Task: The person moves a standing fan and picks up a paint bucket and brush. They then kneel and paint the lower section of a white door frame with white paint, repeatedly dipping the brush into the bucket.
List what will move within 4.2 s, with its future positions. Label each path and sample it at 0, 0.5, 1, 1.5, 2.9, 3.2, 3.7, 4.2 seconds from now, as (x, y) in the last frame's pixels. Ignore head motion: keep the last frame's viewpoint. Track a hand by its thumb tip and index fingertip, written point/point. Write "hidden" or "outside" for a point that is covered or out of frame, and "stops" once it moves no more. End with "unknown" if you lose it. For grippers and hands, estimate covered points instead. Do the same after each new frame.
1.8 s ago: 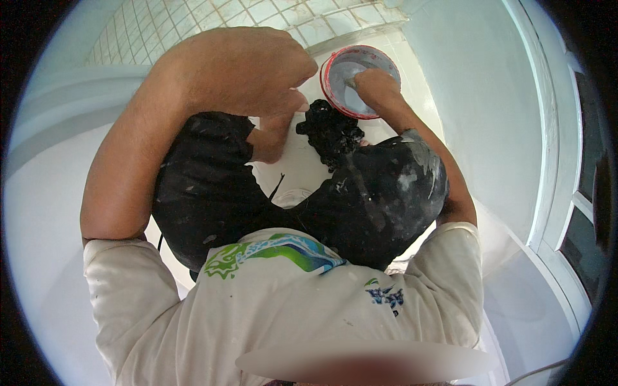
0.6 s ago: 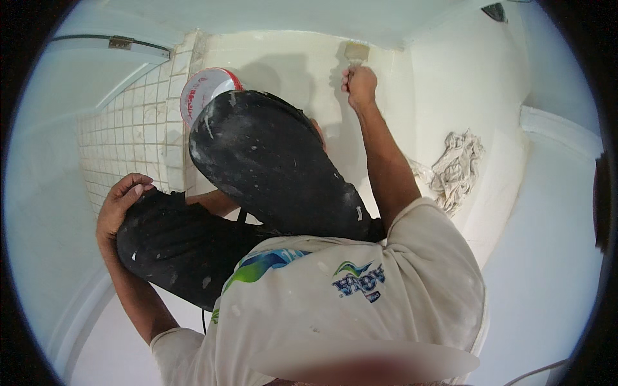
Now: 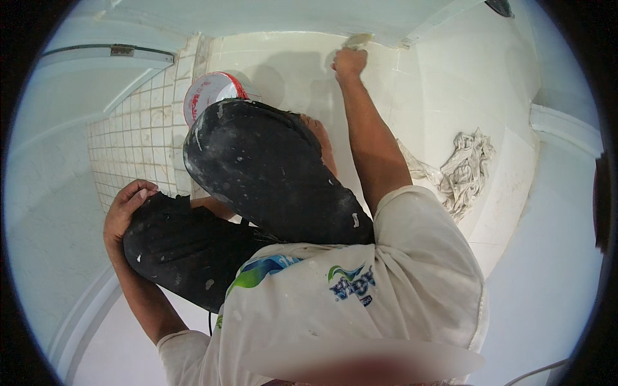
wooden-handled paintbrush: (356, 43) (357, 41) (374, 49) (381, 51) (291, 42) (299, 40) (262, 42) (307, 34)
left hand: (147, 188)/(155, 189) (148, 191)/(155, 192) (154, 190)/(163, 192) (159, 188)/(165, 192) (141, 192)/(148, 193) (134, 189)/(141, 191) (135, 191)/(141, 193) (142, 189)/(150, 192)
right hand: (337, 49)/(339, 51) (346, 51)/(345, 51) (375, 59)/(371, 58) (383, 60)/(379, 59) (290, 50)/(286, 51) (291, 47)/(289, 46) (264, 49)/(263, 51) (298, 48)/(302, 48)

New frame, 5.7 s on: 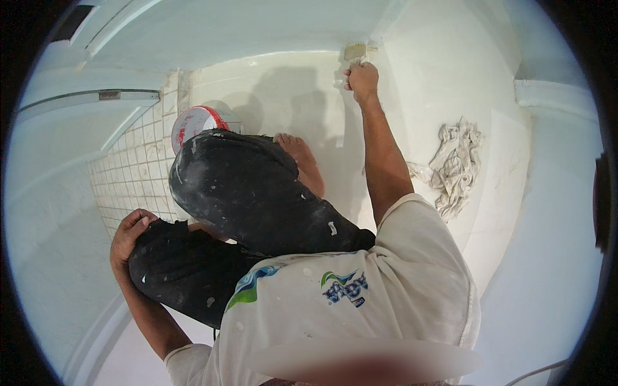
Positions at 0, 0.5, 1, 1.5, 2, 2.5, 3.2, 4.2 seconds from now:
wooden-handled paintbrush: (356, 54) (308, 49) (341, 56) (164, 113) (164, 171) (154, 167) (223, 86) (275, 49)
left hand: (149, 218)/(156, 221) (142, 226)/(148, 228) (144, 231)/(150, 232) (124, 231)/(129, 231) (122, 249)/(125, 248) (123, 250)/(126, 250) (135, 220)/(139, 221) (135, 215)/(139, 216)
right hand: (351, 67)/(349, 70) (308, 69)/(315, 66) (328, 75)/(336, 70) (174, 110)/(178, 106) (164, 168)/(166, 163) (156, 158)/(160, 154) (240, 98)/(242, 105) (275, 66)/(281, 66)

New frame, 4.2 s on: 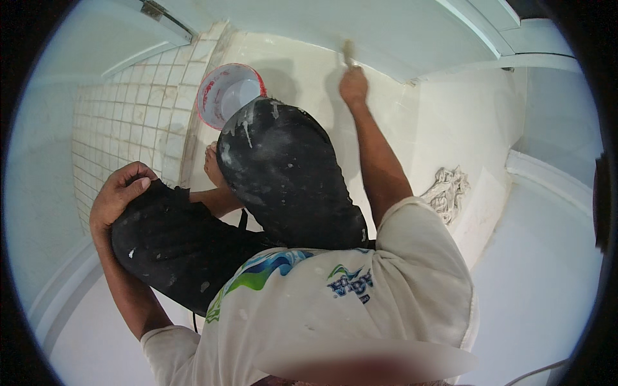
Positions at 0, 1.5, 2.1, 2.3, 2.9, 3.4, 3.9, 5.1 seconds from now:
wooden-handled paintbrush: (349, 55) (434, 106) (468, 97) (479, 117) (422, 148) (422, 147) (416, 146) (441, 253)
red and white paint bucket: (232, 96) (232, 96) (232, 96) (232, 96) (232, 100) (376, 102) (401, 145) (411, 155)
left hand: (150, 183)/(152, 184) (202, 187)/(202, 190) (189, 210)/(182, 201) (198, 152)/(189, 141) (201, 134)/(200, 123) (356, 124)/(352, 106) (397, 144)/(399, 129) (261, 251)/(263, 215)
right hand: (342, 72)/(346, 73) (422, 109)/(420, 113) (456, 110)/(448, 112) (470, 132)/(461, 135) (425, 175)/(415, 178) (436, 174)/(437, 162) (422, 154)/(421, 155) (435, 271)/(428, 270)

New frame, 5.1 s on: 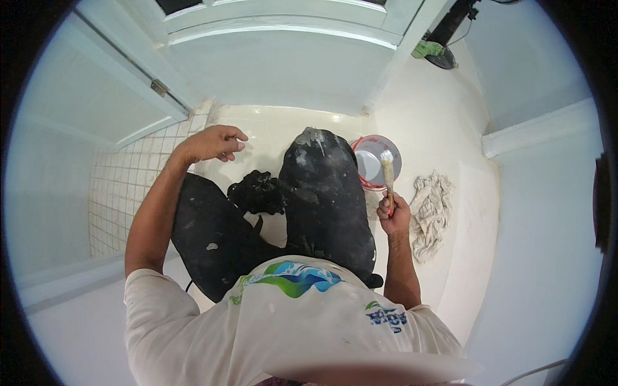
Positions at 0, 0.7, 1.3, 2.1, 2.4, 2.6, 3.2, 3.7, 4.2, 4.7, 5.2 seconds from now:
wooden-handled paintbrush: (388, 174) (321, 82) (369, 65) (384, 57) (389, 57) (396, 55) (329, 41) (286, 43) (235, 41) (269, 48) (178, 50)
left hand: (243, 145)/(245, 141) (219, 168)/(219, 159) (233, 152)/(231, 150) (246, 150)/(244, 149) (249, 150)/(246, 149) (248, 149)/(245, 149) (235, 146)/(232, 146) (217, 153)/(215, 152) (196, 160)/(196, 156) (185, 165)/(184, 160) (178, 167)/(177, 162)
right hand: (395, 193)/(386, 192) (332, 105)/(320, 105) (361, 75)/(352, 80) (381, 63)/(367, 66) (385, 62)/(372, 65) (385, 61)/(373, 63) (330, 51)/(318, 59) (289, 54)/(279, 62) (227, 48)/(221, 60) (265, 59)/(269, 66) (165, 65)/(166, 69)

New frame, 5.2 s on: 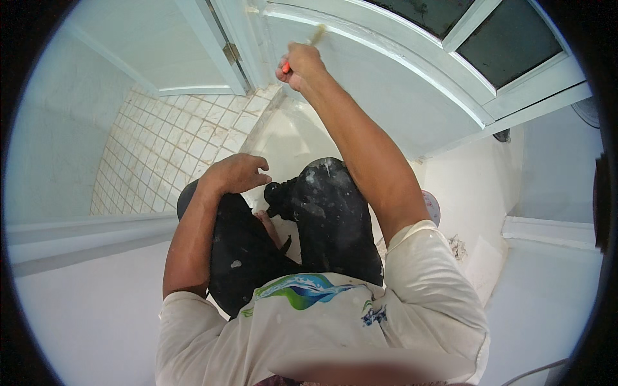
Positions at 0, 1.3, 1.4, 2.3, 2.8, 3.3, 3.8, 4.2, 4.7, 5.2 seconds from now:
wooden-handled paintbrush: (315, 39) (333, 50) (394, 83) (428, 213) (423, 208) (426, 209) (429, 208) (446, 220) (466, 232) (457, 162)
right hand: (289, 47)/(290, 53) (336, 63)/(337, 74) (395, 99)/(395, 110) (435, 220)/(434, 219) (424, 211)/(427, 213) (431, 202)/(431, 203) (429, 216)/(430, 217) (449, 233)/(448, 238) (461, 248)/(457, 245) (442, 161)/(442, 163)

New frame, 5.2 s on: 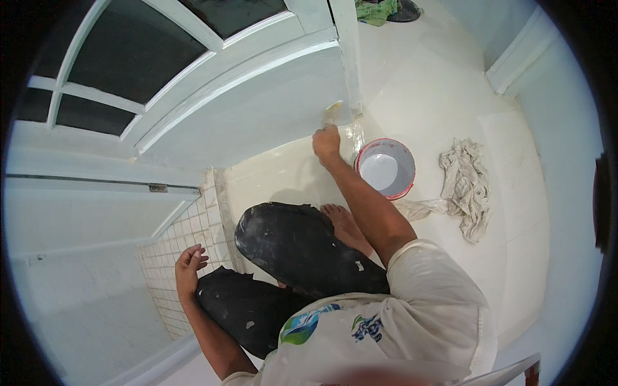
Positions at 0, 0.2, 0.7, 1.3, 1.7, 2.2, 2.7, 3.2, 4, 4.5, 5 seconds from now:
wooden-handled paintbrush: (330, 116) (322, 121) (347, 115) (320, 104) (324, 93) (325, 79) (284, 109) (276, 135) (293, 132) (284, 139) (237, 177)
left hand: (197, 252)/(199, 246) (197, 247)/(199, 243) (206, 231)/(209, 227) (200, 246)/(203, 242) (199, 251)/(201, 247) (199, 251)/(201, 246) (196, 260)/(199, 255) (188, 261)/(191, 256) (179, 276)/(182, 271) (177, 277)/(179, 272) (180, 282)/(183, 277)
right hand: (314, 133)/(317, 133) (315, 136)/(319, 134) (321, 133)/(324, 132) (316, 127)/(313, 126) (323, 120)/(325, 118) (326, 105)/(329, 109) (296, 134)/(304, 127) (274, 156)/(278, 153) (276, 147)/(278, 152) (269, 151)/(270, 156) (246, 191)/(251, 191)

